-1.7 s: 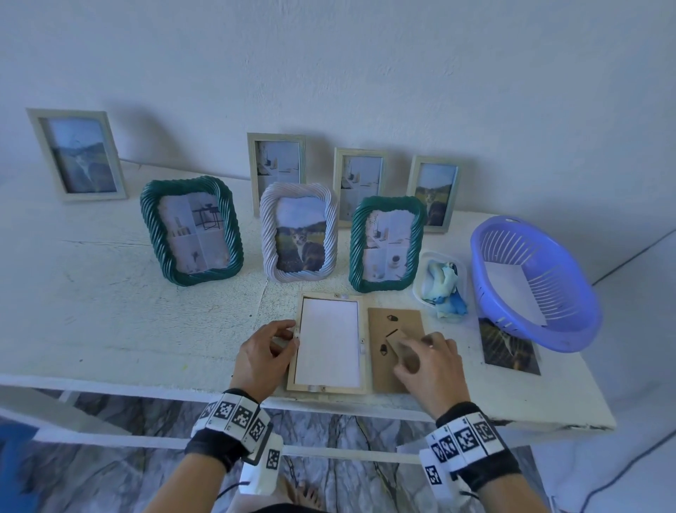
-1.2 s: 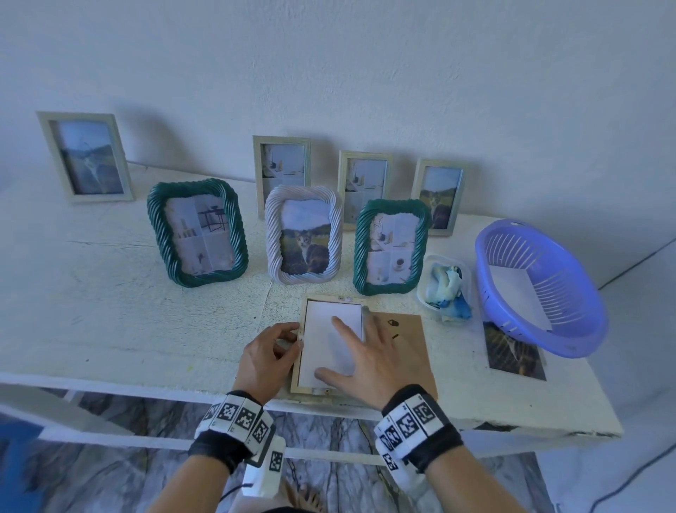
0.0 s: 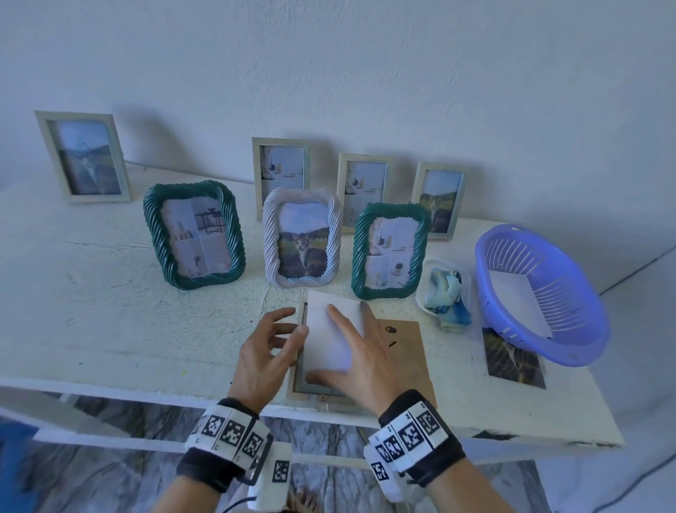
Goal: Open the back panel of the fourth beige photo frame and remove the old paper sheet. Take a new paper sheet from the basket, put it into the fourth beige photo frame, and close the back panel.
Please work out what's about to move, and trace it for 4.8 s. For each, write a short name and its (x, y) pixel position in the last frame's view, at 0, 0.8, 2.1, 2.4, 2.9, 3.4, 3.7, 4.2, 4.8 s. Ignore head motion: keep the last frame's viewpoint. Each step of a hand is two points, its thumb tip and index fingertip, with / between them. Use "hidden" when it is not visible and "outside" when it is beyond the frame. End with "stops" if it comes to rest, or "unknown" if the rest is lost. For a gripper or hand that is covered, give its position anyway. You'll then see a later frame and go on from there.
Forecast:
paper sheet with furniture print: (333, 338) (362, 345) (524, 359) (517, 362) stops
paper sheet with decor print: (519, 303) (519, 303) (519, 303) (519, 303) (519, 303) (511, 310) (521, 303) (559, 249) (368, 323)
purple plastic basket: (542, 295) (542, 295) (562, 291) (556, 299) (548, 300) stops
left hand: (301, 329)/(297, 313) (351, 329)/(363, 341) (525, 320)/(520, 302) (514, 335)/(511, 318) (522, 342)/(506, 320) (525, 341)/(508, 322) (523, 341)/(509, 320) (481, 272)/(473, 255) (324, 329)/(322, 323)
right hand: (305, 378)/(330, 305) (392, 363)/(391, 351) (551, 370)/(561, 374) (550, 368)/(563, 373) (576, 268)/(577, 263) (513, 305)/(503, 274) (517, 274)/(506, 262) (553, 208)/(532, 199) (387, 337)/(382, 334)

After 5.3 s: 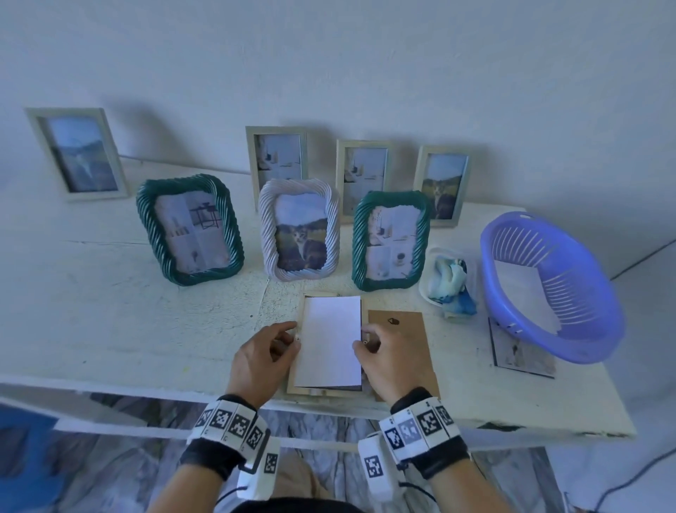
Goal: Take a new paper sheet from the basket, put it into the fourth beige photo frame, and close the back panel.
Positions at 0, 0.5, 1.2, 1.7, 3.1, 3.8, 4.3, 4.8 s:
brown back panel with stand: (401, 352) (397, 353) (347, 342) (328, 343) stops
paper sheet with decor print: (328, 341) (309, 347) (309, 347) hidden hidden hidden hidden hidden
left hand: (297, 343)/(297, 325) (294, 344)/(294, 330) (295, 345)/(295, 330) (295, 344)/(296, 330) (295, 341)/(307, 336) (295, 342)/(308, 337) (296, 343)/(306, 333) (296, 342)/(301, 323)
right hand: (358, 338)/(356, 332) (386, 357)/(396, 340) (339, 345)/(363, 335) (347, 342)/(352, 332) (347, 312)/(344, 289) (353, 323)/(341, 297) (326, 359)/(339, 305) (313, 378)/(346, 318)

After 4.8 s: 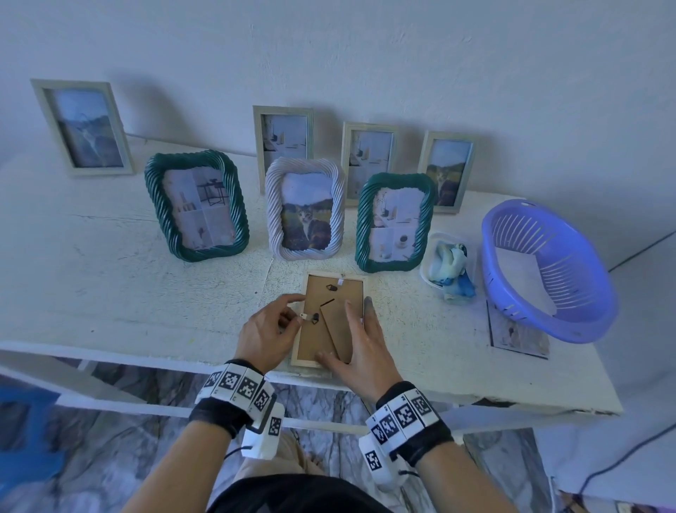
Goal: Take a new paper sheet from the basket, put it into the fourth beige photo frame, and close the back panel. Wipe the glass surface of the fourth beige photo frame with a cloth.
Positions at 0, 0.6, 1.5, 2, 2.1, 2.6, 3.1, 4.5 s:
beige photo frame: (331, 322) (334, 315) (356, 318) (335, 318) (334, 319) (343, 320) (347, 325) (351, 318)
paper sheet with decor print: hidden hidden (356, 318) (337, 318) (336, 318) (343, 320) stops
blue and white cloth: (450, 269) (450, 269) (450, 269) (444, 252) (444, 251) (382, 281) (355, 298) (348, 292)
left hand: (300, 318)/(305, 300) (306, 281)/(309, 273) (326, 286)/(321, 260) (301, 286)/(301, 259) (299, 288)/(298, 259) (312, 286)/(309, 257) (318, 294)/(315, 261) (322, 281)/(314, 248)
right hand: (317, 351)/(349, 296) (336, 322)/(356, 290) (425, 272)/(430, 254) (442, 265)/(450, 254) (443, 267)/(451, 253) (381, 295)/(379, 273) (362, 319)/(351, 302) (360, 311)/(345, 299)

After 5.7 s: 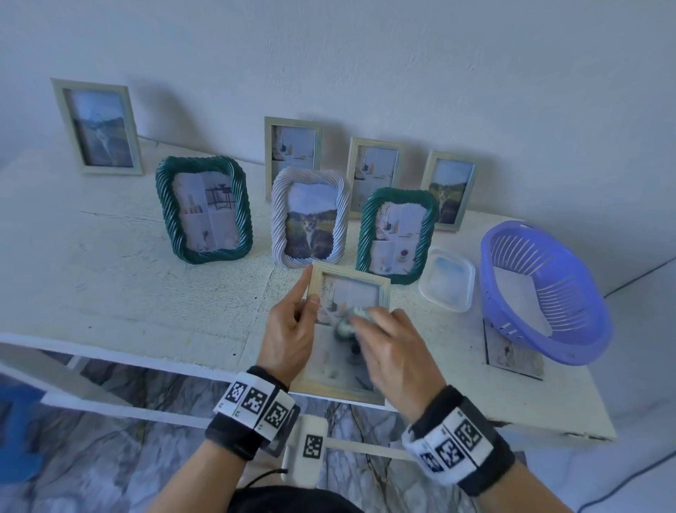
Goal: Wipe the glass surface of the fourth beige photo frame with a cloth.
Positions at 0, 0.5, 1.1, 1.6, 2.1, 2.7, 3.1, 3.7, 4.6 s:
beige photo frame: (343, 333) (350, 340) (336, 342) (335, 349) (330, 343) (306, 335) (305, 330) (334, 307) (310, 267)
paper sheet with decor print: (341, 333) (349, 340) (336, 342) (333, 349) (330, 343) (307, 335) (305, 330) (331, 307) (310, 268)
blue and white cloth: (352, 325) (356, 308) (353, 306) (342, 326) (317, 376) (444, 283) (441, 272) (447, 276) (447, 276)
left hand: (310, 296)/(306, 264) (317, 303)/(313, 270) (302, 307)/(298, 274) (302, 311)/(300, 278) (295, 307)/(293, 276) (272, 301)/(269, 269) (270, 295)/(267, 264) (334, 289)/(310, 265) (254, 212)/(288, 227)
right hand: (365, 345)/(350, 327) (369, 330)/(355, 316) (367, 328)/(354, 314) (354, 351)/(338, 333) (331, 407)/(320, 402) (447, 284)/(447, 281) (442, 277)/(446, 265) (377, 292)/(350, 283) (351, 246)/(320, 266)

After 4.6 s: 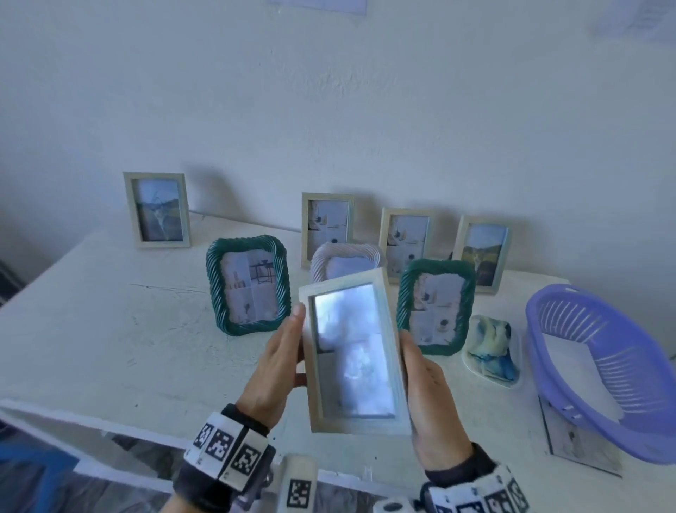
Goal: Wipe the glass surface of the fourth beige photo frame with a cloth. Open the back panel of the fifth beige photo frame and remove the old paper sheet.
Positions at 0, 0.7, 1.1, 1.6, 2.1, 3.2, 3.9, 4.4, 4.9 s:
beige photo frame: (354, 352) (219, 142) (237, 180) (247, 214) stops
paper sheet with decor print: (354, 352) (220, 143) (237, 181) (247, 214) stops
beige photo frame: (157, 209) (157, 209) (157, 209) (157, 209) (157, 209) (172, 160) (359, 374) (381, 414) (375, 407)
left hand: (303, 304)/(330, 309) (170, 76)/(217, 124) (210, 138)/(233, 168) (224, 168)/(244, 199) (203, 183)/(214, 194) (127, 146)/(139, 122) (352, 349)/(344, 323) (404, 400)/(365, 335) (340, 385)/(340, 379)
right hand: (396, 332)/(366, 354) (268, 122)/(264, 118) (269, 152)/(265, 134) (275, 186)/(271, 182) (254, 164)/(258, 161) (194, 122)/(186, 123) (386, 340)/(393, 316) (409, 367)/(379, 370) (409, 404)/(401, 387)

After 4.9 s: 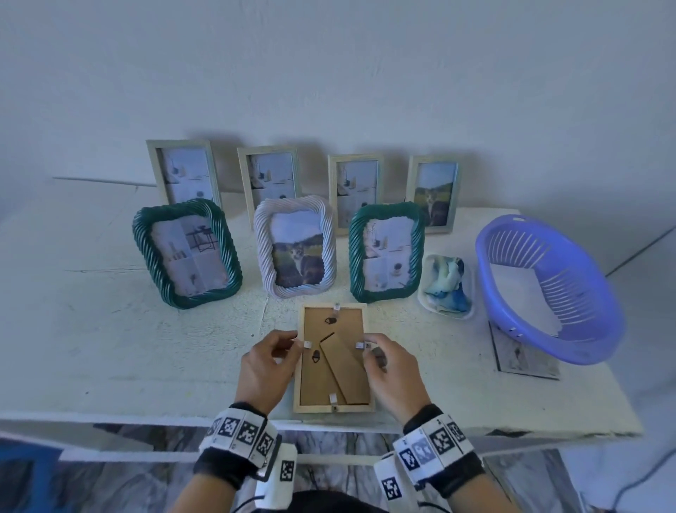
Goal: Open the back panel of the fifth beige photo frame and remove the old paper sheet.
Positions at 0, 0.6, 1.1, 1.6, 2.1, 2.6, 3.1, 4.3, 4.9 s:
brown back panel with stand: (334, 356) (336, 365) (336, 365) (336, 365) (336, 365) (336, 365) (336, 365) (401, 364) (408, 371)
left hand: (299, 342)/(298, 337) (311, 335)/(301, 334) (307, 339)/(302, 340) (307, 342)/(299, 345) (310, 343)/(302, 342) (308, 348)/(301, 337) (309, 348)/(302, 337) (304, 354)/(303, 339) (303, 354)/(303, 340)
right hand: (366, 349)/(359, 335) (357, 352)/(362, 351) (360, 341)/(363, 325) (335, 316)/(354, 312) (347, 314)/(355, 313) (331, 431)/(350, 418) (336, 422)/(335, 415) (398, 373)/(399, 348) (315, 405)/(334, 333)

